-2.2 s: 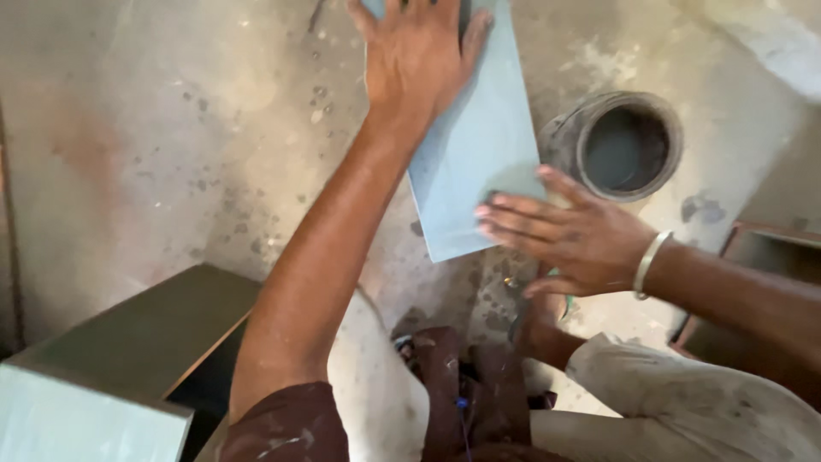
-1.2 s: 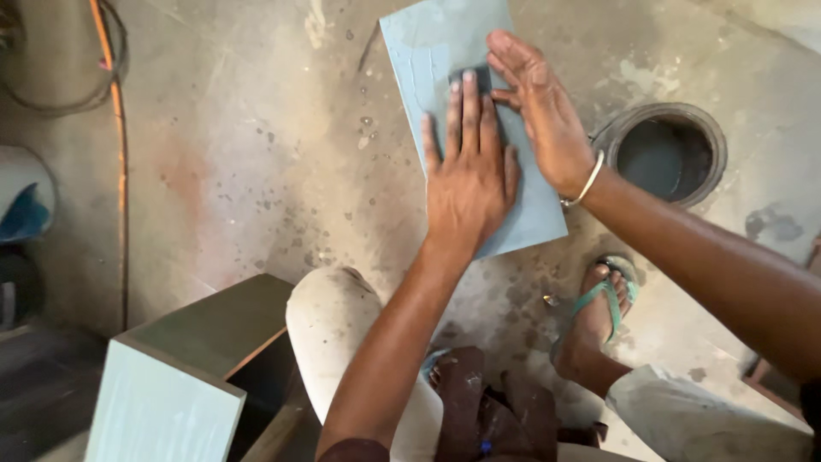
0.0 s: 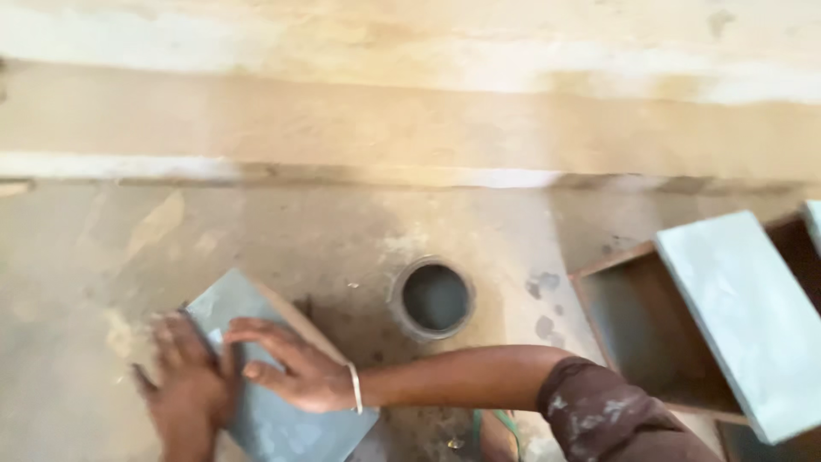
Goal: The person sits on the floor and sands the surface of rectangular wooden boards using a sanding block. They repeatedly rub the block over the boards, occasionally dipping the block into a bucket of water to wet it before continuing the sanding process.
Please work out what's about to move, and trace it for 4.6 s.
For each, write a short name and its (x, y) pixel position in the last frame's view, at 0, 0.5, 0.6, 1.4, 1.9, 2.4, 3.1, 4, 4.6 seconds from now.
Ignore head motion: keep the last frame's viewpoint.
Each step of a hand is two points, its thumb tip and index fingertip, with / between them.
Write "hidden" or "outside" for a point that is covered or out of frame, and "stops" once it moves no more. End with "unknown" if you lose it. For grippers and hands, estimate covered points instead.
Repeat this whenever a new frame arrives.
wooden drawer with blue-grey front: (276, 379) (249, 388) (249, 387) (262, 386) (284, 390) (304, 364) (301, 375) (284, 371) (227, 359)
small dark sanding block: (189, 329) (176, 357) (211, 377) (192, 359) (242, 341) (292, 323) (281, 276) (252, 304) (257, 274)
left hand: (252, 350)/(190, 319) (230, 363)/(170, 342) (244, 373)/(190, 346) (249, 359)/(186, 342) (257, 335)/(202, 312) (319, 344)/(279, 304) (313, 296)/(282, 262) (254, 327)/(244, 337) (222, 291)/(227, 311)
right hand: (253, 369)/(237, 334) (234, 388)/(217, 355) (236, 388)/(218, 351) (250, 391)/(230, 352) (267, 375)/(248, 334) (322, 321)/(311, 287) (317, 321)/(312, 283) (285, 354)/(252, 314) (284, 355)/(257, 289)

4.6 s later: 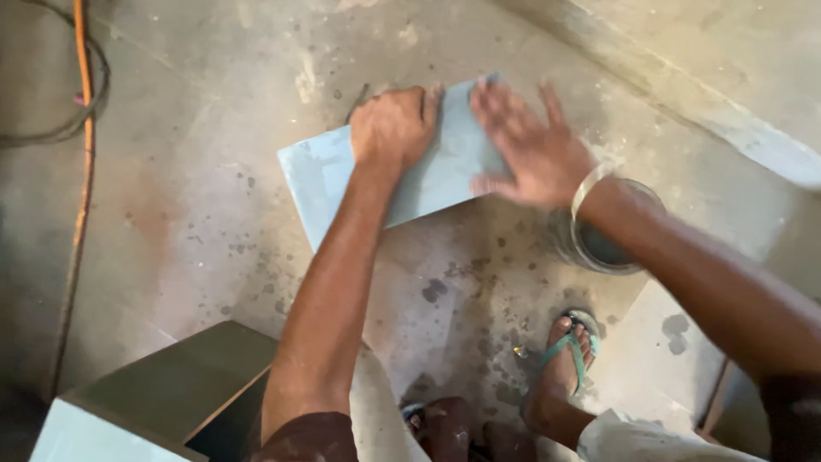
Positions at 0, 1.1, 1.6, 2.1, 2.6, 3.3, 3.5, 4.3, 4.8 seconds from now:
wooden drawer with blue-grey front: (404, 164) (405, 163) (408, 165) (407, 170) (409, 167) (420, 169) (412, 163) (410, 161) (454, 152)
small dark sanding block: (488, 90) (471, 138) (477, 75) (487, 150) (496, 147) (399, 222) (504, 168) (450, 174) (415, 183)
left hand: (436, 90)/(419, 114) (432, 90)/(416, 116) (435, 92)/(419, 116) (432, 95)/(417, 119) (439, 97)/(421, 119) (450, 90)/(426, 112) (448, 88)/(423, 109) (440, 103)/(419, 112) (422, 117)/(412, 112)
right hand: (471, 191)/(475, 107) (460, 219)/(461, 120) (459, 200)/(475, 101) (475, 232)/(474, 130) (482, 246)/(483, 174) (451, 261)/(412, 226) (497, 231)/(472, 196) (457, 237)/(436, 199) (457, 224)/(403, 197)

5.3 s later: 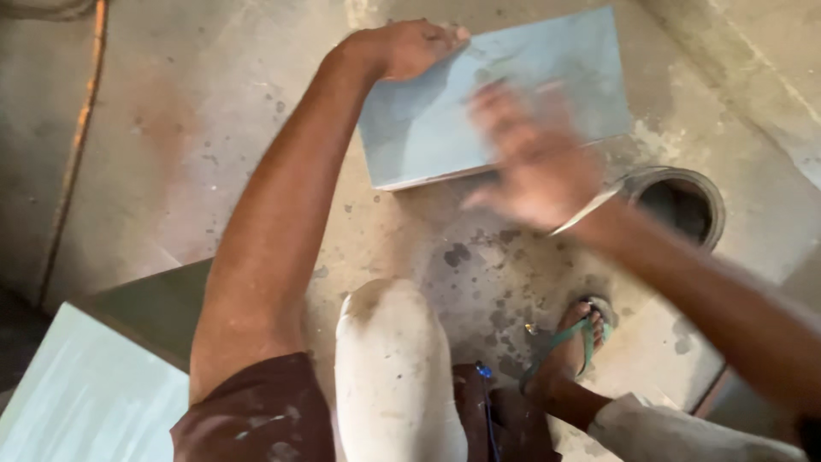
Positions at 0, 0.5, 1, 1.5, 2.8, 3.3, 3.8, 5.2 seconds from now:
wooden drawer with blue-grey front: (494, 100) (482, 107) (491, 98) (494, 113) (473, 132) (487, 131) (500, 117) (469, 122)
small dark sanding block: (490, 95) (527, 48) (538, 30) (590, 38) (335, 127) (416, 99) (424, 86) hidden
left hand: (467, 40)/(449, 37) (447, 32)/(440, 17) outside (505, 198)/(490, 123) (450, 251)/(405, 195) (462, 206)/(398, 132) (463, 187)/(412, 121) (470, 150)/(412, 87)
right hand: (468, 200)/(476, 106) (469, 148)/(495, 57) (481, 112)/(515, 32) (532, 108)/(546, 46) (352, 188)/(321, 148) (436, 104)/(412, 97) (442, 87)/(409, 86) (523, 136)/(568, 45)

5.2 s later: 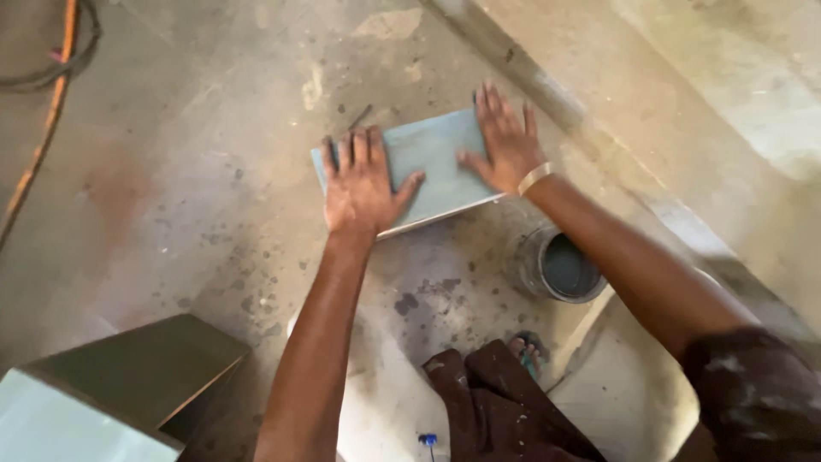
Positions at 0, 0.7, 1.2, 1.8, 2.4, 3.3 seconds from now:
wooden drawer with blue-grey front: (417, 173) (417, 158) (405, 132) (319, 216) stops
small dark sanding block: hidden (380, 136) (401, 109) hidden hidden hidden
left hand: (420, 174)/(370, 126) (402, 136)/(387, 115) (434, 126)/(410, 85) (595, 287)/(592, 269) (556, 284)/(565, 286) (670, 289)/(679, 296)
right hand: (461, 166)/(488, 99) (436, 196)/(457, 128) (579, 174)/(569, 138) (536, 265)/(531, 256) (586, 279)/(579, 270) outside

